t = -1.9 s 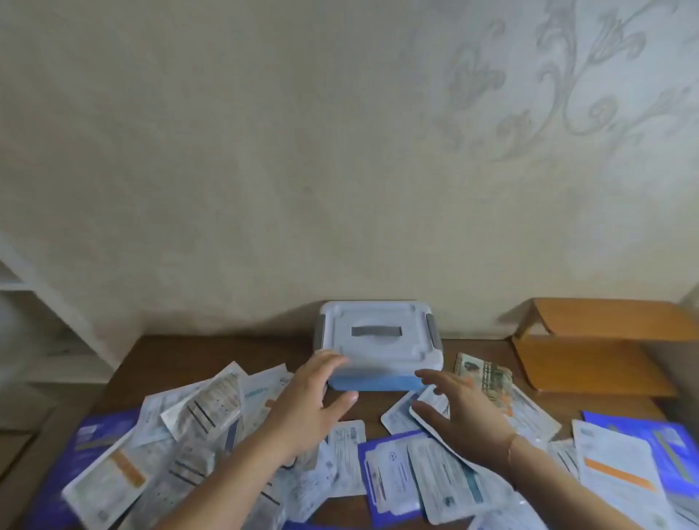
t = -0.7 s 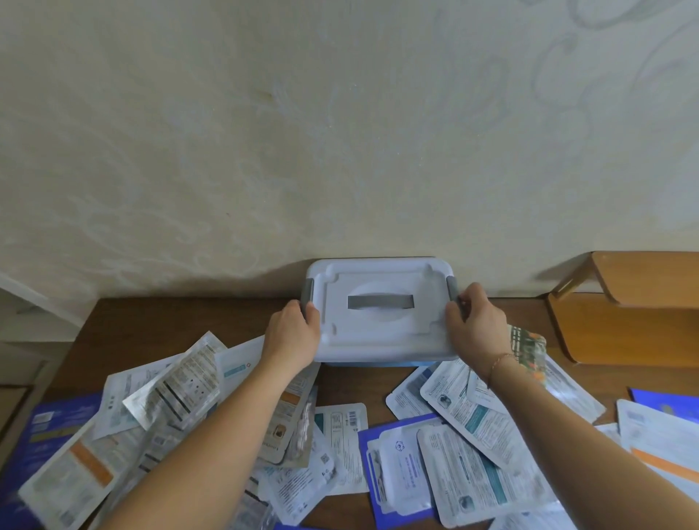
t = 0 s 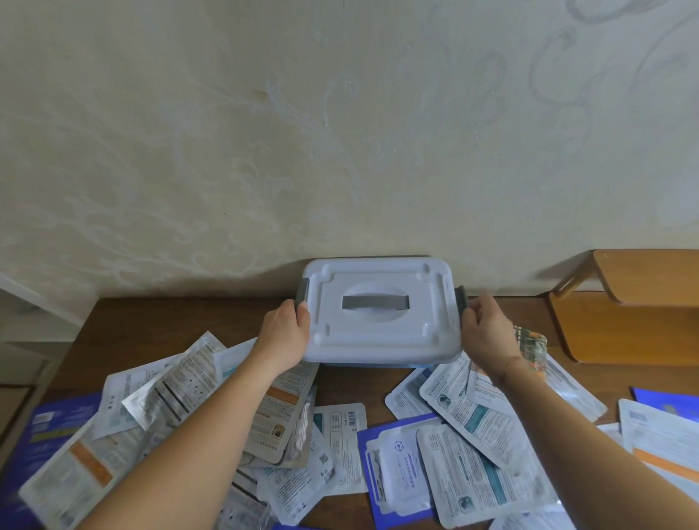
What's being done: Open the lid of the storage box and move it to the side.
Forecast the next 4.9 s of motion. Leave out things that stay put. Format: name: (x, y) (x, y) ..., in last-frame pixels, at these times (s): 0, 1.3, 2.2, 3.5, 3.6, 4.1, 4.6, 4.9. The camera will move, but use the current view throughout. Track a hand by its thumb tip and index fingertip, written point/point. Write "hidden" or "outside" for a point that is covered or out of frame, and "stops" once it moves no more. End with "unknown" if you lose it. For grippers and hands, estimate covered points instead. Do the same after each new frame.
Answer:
white storage box lid: (378, 308) (375, 304) (377, 304) (685, 434) outside outside outside outside
bunch of assorted mask packets: (481, 443) (548, 458) (600, 485) (600, 485) (600, 485) (593, 454) (572, 449) (563, 447)
left hand: (300, 298)/(300, 321) (381, 510)/(359, 435) (315, 322)/(299, 303) (657, 472)/(640, 414) (663, 469)/(655, 410) outside outside outside
right hand: (471, 311)/(467, 317) (454, 460)/(465, 411) (436, 314)/(453, 296) outside outside outside outside outside

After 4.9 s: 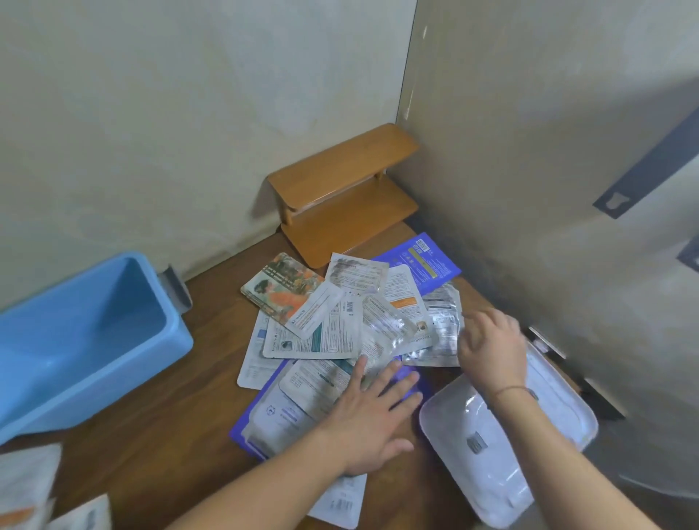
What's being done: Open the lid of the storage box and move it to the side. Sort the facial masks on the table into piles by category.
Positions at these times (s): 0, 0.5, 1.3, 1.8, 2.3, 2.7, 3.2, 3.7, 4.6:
blue plastic storage box: (82, 344) (100, 334) (150, 412) stops
white mask packet with teal label: outside outside outside outside (291, 513) outside outside stops
left hand: (412, 438)/(421, 388) outside outside outside outside outside outside outside outside
right hand: (466, 338)/(467, 323) (138, 308)/(178, 280) (215, 416)/(216, 382) outside outside/(212, 503) outside outside outside outside

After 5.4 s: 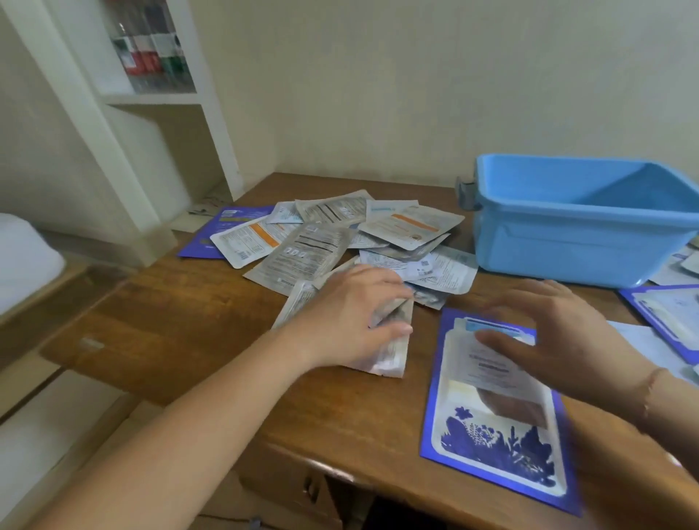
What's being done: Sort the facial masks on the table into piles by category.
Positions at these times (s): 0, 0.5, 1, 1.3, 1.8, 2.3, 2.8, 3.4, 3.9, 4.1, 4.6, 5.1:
purple floral mask packet: (497, 404) (497, 404) (497, 404) (497, 404) (497, 404) (497, 404) (462, 416) (428, 390) (432, 397) (429, 371) stops
mask packet with woman in orange: (253, 239) (253, 239) (258, 242) (245, 250) (247, 216) (378, 261) (628, 415) (577, 418) (577, 426) (560, 416) stops
silver mask packet with bottle picture: (355, 339) (355, 339) (355, 339) (355, 339) (355, 339) (355, 339) (355, 339) (355, 339) (355, 339) (355, 339) (330, 319) (286, 291)
left hand: (412, 323)/(417, 286) (244, 241)/(225, 240) (224, 245)/(222, 251) (227, 270)/(244, 265) (227, 235)/(243, 244) (350, 245)/(355, 235) (541, 357)/(543, 329) (495, 401)/(490, 328) (489, 407)/(486, 335) (423, 331)/(416, 287) (361, 310)/(360, 266) (265, 249)/(250, 225)
right hand: (477, 333)/(476, 315) (322, 259)/(323, 247) (295, 266)/(296, 249) (236, 297)/(259, 266) (270, 235)/(263, 234) (402, 237)/(398, 214) (662, 392)/(667, 318) (608, 388)/(601, 321) (608, 401)/(597, 341) (610, 367)/(602, 334) (433, 272)/(432, 282) (381, 258)/(387, 255)

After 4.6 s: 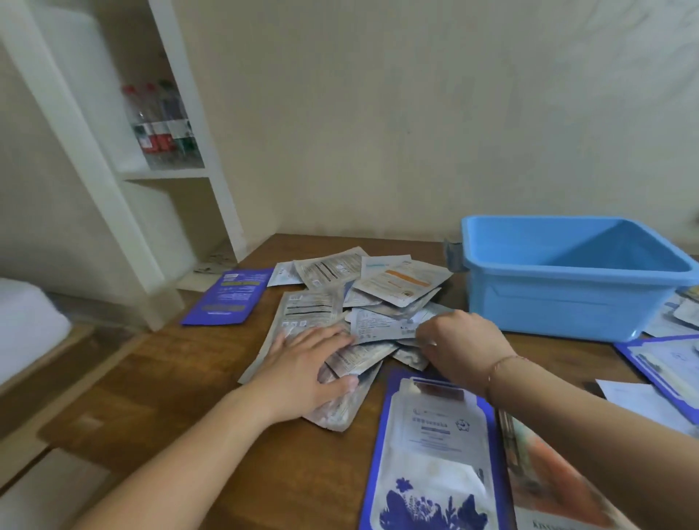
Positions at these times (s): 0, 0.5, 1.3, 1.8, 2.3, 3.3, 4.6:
purple floral mask packet: (229, 296) (226, 291) (168, 414) (307, 377) (432, 459) (425, 452) (425, 452)
silver mask packet with bottle picture: (328, 388) (290, 362) stops
left hand: (358, 376)/(357, 330) (264, 314)/(251, 290) (117, 486)/(138, 462) (244, 415)/(230, 367) outside/(398, 459) outside/(109, 525) outside
right hand: (427, 334)/(427, 343) (376, 322)/(382, 317) (152, 501)/(165, 455) (324, 314)/(323, 305) (445, 382)/(444, 368) (179, 517)/(200, 411) outside

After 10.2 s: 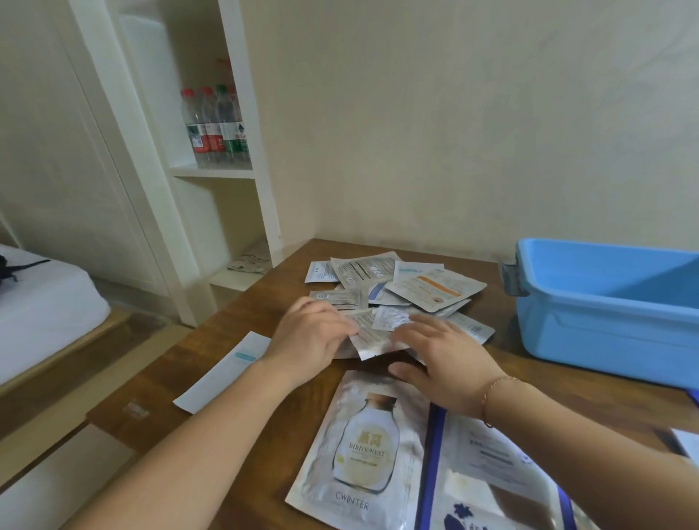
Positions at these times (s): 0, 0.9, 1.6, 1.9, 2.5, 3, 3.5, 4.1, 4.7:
silver mask packet with bottle picture: (369, 333) (368, 382) (369, 444) (370, 441) (375, 442) (375, 442) (375, 442) hidden hidden
silver mask packet with bottle picture: (341, 299) (341, 299) (341, 299) (341, 299) (341, 299) (328, 321) (335, 281) (368, 440) (377, 461)
left hand: (345, 332)/(361, 326) (350, 376)/(358, 369) outside/(338, 440) outside/(339, 453) (325, 412)/(319, 379) (332, 351)/(327, 334) (310, 299)/(323, 292) (337, 501)/(333, 427) (350, 518)/(333, 444)
right hand: (387, 360)/(383, 331) (411, 324)/(411, 304) (401, 383)/(400, 371) (381, 400)/(387, 381) (367, 370)/(365, 350) (367, 351)/(355, 349) (379, 234)/(376, 237) (409, 382)/(403, 350) (402, 394)/(405, 365)

